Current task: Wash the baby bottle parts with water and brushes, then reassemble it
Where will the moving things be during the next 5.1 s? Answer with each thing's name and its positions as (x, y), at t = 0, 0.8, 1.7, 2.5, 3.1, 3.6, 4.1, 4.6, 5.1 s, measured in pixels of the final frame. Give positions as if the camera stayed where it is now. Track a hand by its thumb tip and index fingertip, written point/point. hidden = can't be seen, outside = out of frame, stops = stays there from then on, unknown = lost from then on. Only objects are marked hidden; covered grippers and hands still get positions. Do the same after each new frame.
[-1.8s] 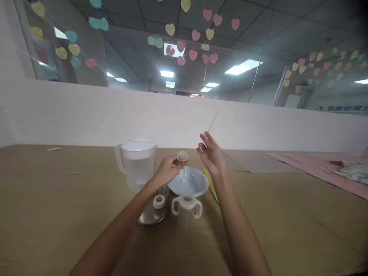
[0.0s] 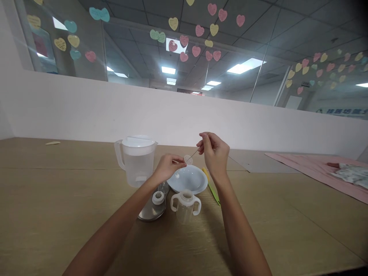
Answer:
thin wire straw brush: (197, 151) (198, 148) (214, 152) (192, 171) hidden hidden hidden hidden hidden
weighted straw with round disc: (187, 162) (191, 159) (186, 168) (181, 174) (192, 163) (186, 183) (187, 199) stops
left hand: (187, 165)/(188, 164) (192, 160)/(192, 159) (183, 168)/(186, 169) (183, 173)/(184, 174) (193, 167)/(193, 169) (186, 186)/(190, 187) (159, 197)/(161, 193) (175, 161)/(176, 163) (190, 172)/(193, 178)
right hand: (204, 135)/(198, 137) (202, 137)/(193, 138) (227, 141)/(224, 143) (203, 160)/(203, 160) (196, 151)/(193, 151) (185, 185)/(179, 172) (184, 183)/(179, 170) (170, 167)/(164, 149) (186, 156)/(185, 156)

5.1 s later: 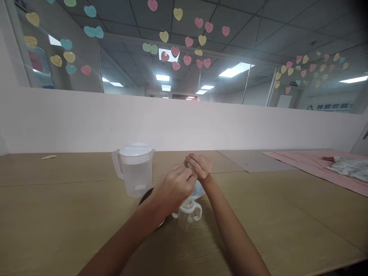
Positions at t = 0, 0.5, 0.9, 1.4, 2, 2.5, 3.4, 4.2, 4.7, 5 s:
white collar with nipple: hidden hidden (189, 166) (199, 180) (197, 186) (196, 188) (190, 197) (187, 201) stops
left hand: (188, 178)/(191, 184) (177, 163)/(181, 157) (183, 186)/(185, 164) (188, 211)/(192, 199) (187, 205)/(192, 202) (190, 207)/(192, 186) (190, 210)/(193, 190) (184, 221)/(189, 207) (188, 219)/(186, 205) unknown
right hand: (184, 161)/(183, 161) (173, 166)/(173, 166) (185, 162)/(190, 164) (198, 175)/(200, 174) (205, 180)/(198, 182) (201, 185)/(196, 182) (197, 192)/(192, 191) (193, 196)/(187, 198) (187, 196)/(187, 188) (189, 192)/(184, 189)

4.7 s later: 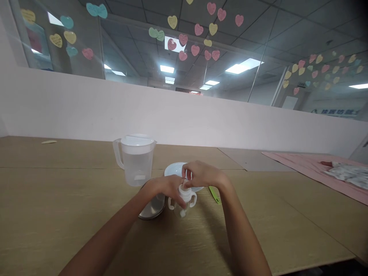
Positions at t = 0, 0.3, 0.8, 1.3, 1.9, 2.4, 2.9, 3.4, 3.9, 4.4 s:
baby bottle with white handles: (182, 204) (182, 204) (183, 204) (181, 204) (180, 204) (180, 204) (185, 206) (180, 231) hidden hidden
white collar with nipple: (185, 191) (185, 190) (186, 193) (184, 193) (182, 193) (182, 192) (192, 204) (191, 241) hidden hidden
clear bottle cap: hidden hidden hidden hidden (162, 185) (165, 172) (179, 182) (183, 201) (190, 202) (190, 188)
right hand: (186, 188)/(186, 180) (188, 184)/(183, 181) (183, 190)/(183, 182) (184, 186)/(180, 181) (177, 189)/(181, 181) (185, 182)/(186, 172) (183, 200)/(181, 181) (187, 244)/(179, 212) unknown

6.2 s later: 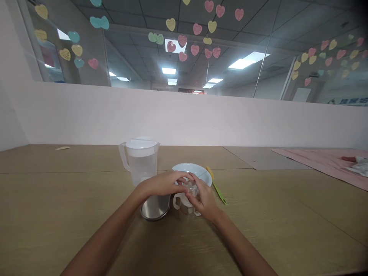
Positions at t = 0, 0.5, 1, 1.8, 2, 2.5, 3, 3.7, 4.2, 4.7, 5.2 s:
baby bottle with white handles: (186, 205) (189, 205) (188, 211) (188, 210) (189, 211) (192, 211) (193, 211) (190, 210) (192, 212) stops
white collar with nipple: (187, 196) (189, 195) (191, 202) (191, 201) (193, 203) (194, 199) (195, 200) (196, 197) (195, 197) (195, 196) (195, 200)
clear bottle cap: (190, 186) (188, 187) (191, 193) (194, 191) (196, 191) (200, 180) (194, 185) (190, 183) stops
left hand: (190, 191)/(197, 183) (196, 205)/(189, 172) (196, 211)/(186, 191) (196, 212)/(189, 191) (198, 214)/(191, 191) (197, 214)/(190, 191) (198, 215)/(191, 191) (199, 217)/(189, 189) (198, 215)/(187, 188) (198, 215)/(188, 189) (199, 216)/(190, 192)
right hand: (187, 195)/(190, 172) (193, 195)/(190, 178) (194, 197)/(190, 184) (198, 190)/(192, 181) (201, 187)/(195, 178) (199, 182)/(198, 171) (201, 182)/(196, 181) (190, 196)/(189, 185) (195, 209)/(188, 178) (202, 185)/(195, 175) (206, 183)/(197, 175)

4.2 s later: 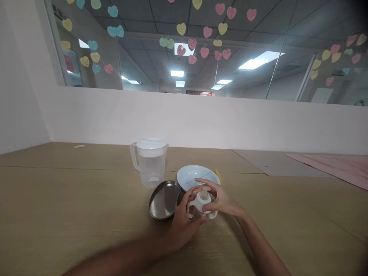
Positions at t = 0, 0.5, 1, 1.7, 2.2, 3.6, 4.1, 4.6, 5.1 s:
weighted straw with round disc: hidden hidden hidden (205, 187) (213, 175) hidden (208, 182) (200, 178) (193, 183)
white collar with nipple: (203, 199) (203, 198) (203, 202) (215, 186) (226, 169) (213, 179) (215, 183) (227, 178) hidden
left hand: (206, 218)/(195, 189) (206, 217)/(196, 191) (207, 218)/(198, 193) (207, 218)/(198, 194) (207, 218)/(197, 194) (218, 190)/(220, 173) (208, 178)/(219, 177) (203, 172)/(207, 172) (186, 179)/(189, 177)
right hand: (203, 211)/(196, 180) (211, 187)/(203, 177) (215, 186)/(205, 177) (217, 194)/(209, 179) (229, 172)/(223, 169) (211, 182)/(213, 171) (207, 186)/(211, 175) (217, 182)/(224, 175) (206, 182)/(211, 184)

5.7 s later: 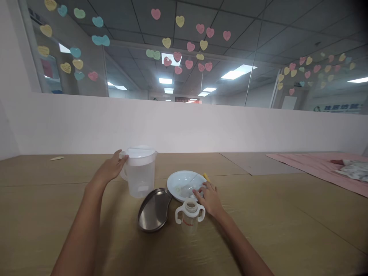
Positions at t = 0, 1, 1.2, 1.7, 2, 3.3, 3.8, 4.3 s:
translucent plastic pitcher: (140, 172) (149, 161) (152, 159) (157, 158) (157, 158) (160, 160) (176, 167) (173, 170)
left hand: (128, 156)/(122, 151) (163, 169)/(154, 145) (166, 171)/(159, 145) (170, 173)/(167, 145) (170, 175)/(167, 147) (171, 177)/(170, 149) (181, 190)/(186, 153) (179, 192)/(187, 156)
right hand: (195, 190)/(199, 193) (197, 189)/(202, 177) (200, 186)/(205, 176) (202, 186)/(205, 177) (201, 186)/(205, 178) (201, 187)/(203, 183) stops

